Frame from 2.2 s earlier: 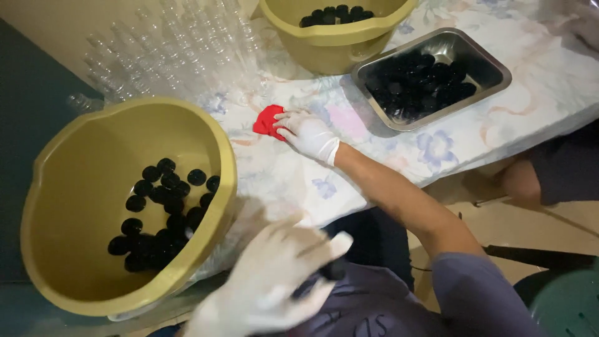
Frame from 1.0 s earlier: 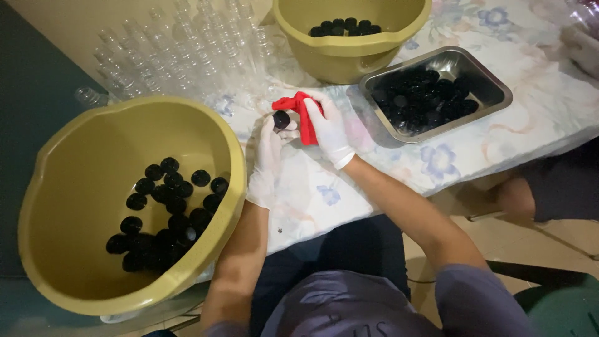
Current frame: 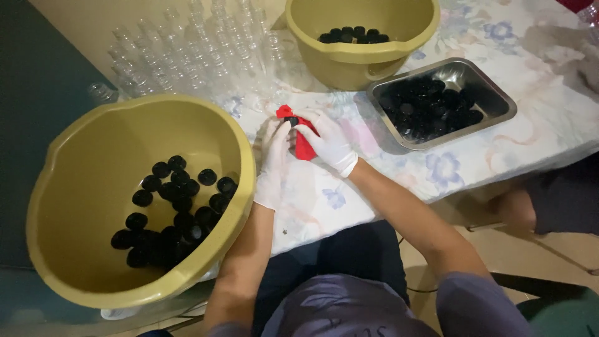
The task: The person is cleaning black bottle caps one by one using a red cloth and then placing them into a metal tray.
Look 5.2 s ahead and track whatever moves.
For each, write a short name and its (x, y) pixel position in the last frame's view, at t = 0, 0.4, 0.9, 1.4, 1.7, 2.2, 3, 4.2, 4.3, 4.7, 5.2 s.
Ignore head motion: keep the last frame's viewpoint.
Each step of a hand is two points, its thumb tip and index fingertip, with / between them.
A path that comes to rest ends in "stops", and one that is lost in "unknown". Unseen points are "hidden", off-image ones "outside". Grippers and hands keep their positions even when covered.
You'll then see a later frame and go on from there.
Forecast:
red cloth: (301, 136) (307, 132) (302, 142) (301, 153) (299, 152) (300, 152) (315, 143) (305, 145) (306, 146) (307, 147) (331, 104)
black bottle cap: (291, 123) (299, 120) (288, 121) (300, 129) (295, 131) (297, 128) (303, 123) (293, 121) (295, 123) (296, 126) (303, 128)
left hand: (291, 120)/(287, 117) (299, 122)/(294, 115) (293, 119)/(293, 110) (302, 123)/(304, 129) (290, 116)/(292, 125) (296, 120)/(300, 125) (307, 128)/(299, 116) (297, 125)/(296, 110) (299, 128)/(296, 110) (304, 133)/(299, 112) (302, 129)/(304, 118)
right hand: (295, 127)/(293, 115) (305, 118)/(301, 107) (292, 131)/(291, 123) (290, 143)/(298, 136) (288, 146)/(292, 139) (289, 134)/(296, 132) (302, 112)/(304, 128) (297, 129)/(298, 124) (298, 130)/(296, 123) (305, 134)/(300, 128) (342, 99)/(340, 94)

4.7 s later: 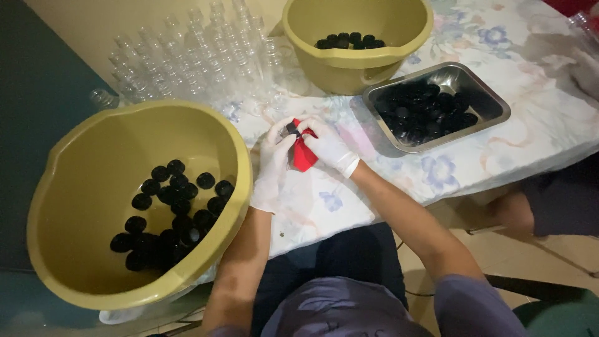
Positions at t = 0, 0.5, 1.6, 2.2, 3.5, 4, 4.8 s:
red cloth: (303, 150) (326, 108) (313, 141) (309, 127) stops
black bottle cap: (292, 129) (299, 132) (302, 132) (304, 123) (298, 126) stops
left hand: (300, 136)/(295, 116) (299, 132)/(300, 121) (309, 138)/(300, 122) (297, 130)/(290, 110) (289, 126)/(293, 117) (308, 136)/(293, 113) (298, 127)/(297, 119)
right hand: (301, 137)/(296, 131) (338, 103)/(335, 98) (299, 120)/(303, 138) (307, 116)/(308, 124) (302, 123)/(303, 127) stops

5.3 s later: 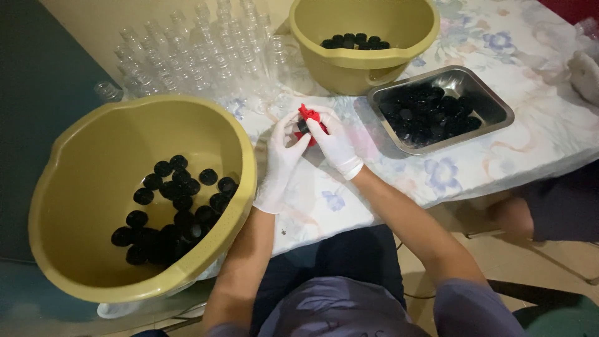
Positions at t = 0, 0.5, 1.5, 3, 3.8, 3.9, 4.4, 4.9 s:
red cloth: (310, 122) (308, 129) (304, 193) (297, 131) (298, 132) stops
black bottle cap: (303, 125) (297, 191) hidden (287, 124) (289, 125) (288, 125) (288, 125) (292, 124)
left hand: (310, 135)/(296, 110) (302, 130)/(304, 122) (288, 127)/(293, 115) (283, 119)/(288, 118) (286, 120)/(289, 117) (284, 119)/(288, 116) (285, 120)/(288, 115) (291, 122)/(292, 121)
right hand: (307, 119)/(307, 126) (301, 126)/(301, 126) (299, 222)/(301, 211) (285, 133)/(289, 124) (285, 134)/(290, 124) (285, 134)/(290, 124) (284, 135)/(289, 125) (290, 124)/(296, 139)

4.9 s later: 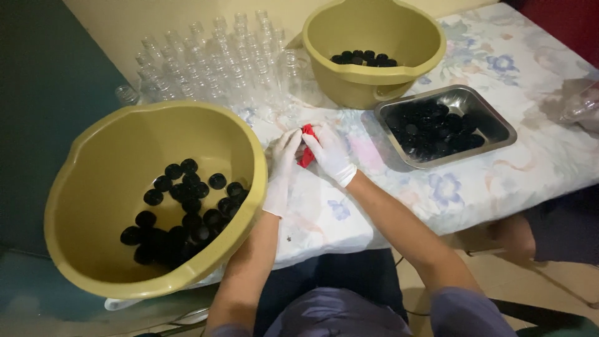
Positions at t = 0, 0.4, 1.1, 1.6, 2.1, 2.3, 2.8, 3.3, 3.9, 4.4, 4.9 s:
left hand: (300, 132)/(300, 130) (314, 140)/(306, 123) (295, 130)/(296, 123) (316, 143)/(307, 125) (304, 130)/(304, 124) (297, 129)/(297, 122) (305, 136)/(299, 120) (313, 139)/(305, 124) (300, 133)/(301, 130) (307, 133)/(306, 131) (313, 132)/(305, 120)
right hand: (300, 133)/(304, 148) (304, 128)/(307, 138) (299, 133)/(305, 135) (309, 126)/(308, 139) (307, 123)/(309, 135) (306, 130)/(302, 130) (312, 121)/(301, 122) (312, 122)/(303, 127) (302, 136)/(302, 127) (305, 133)/(304, 124) (309, 130)/(311, 125)

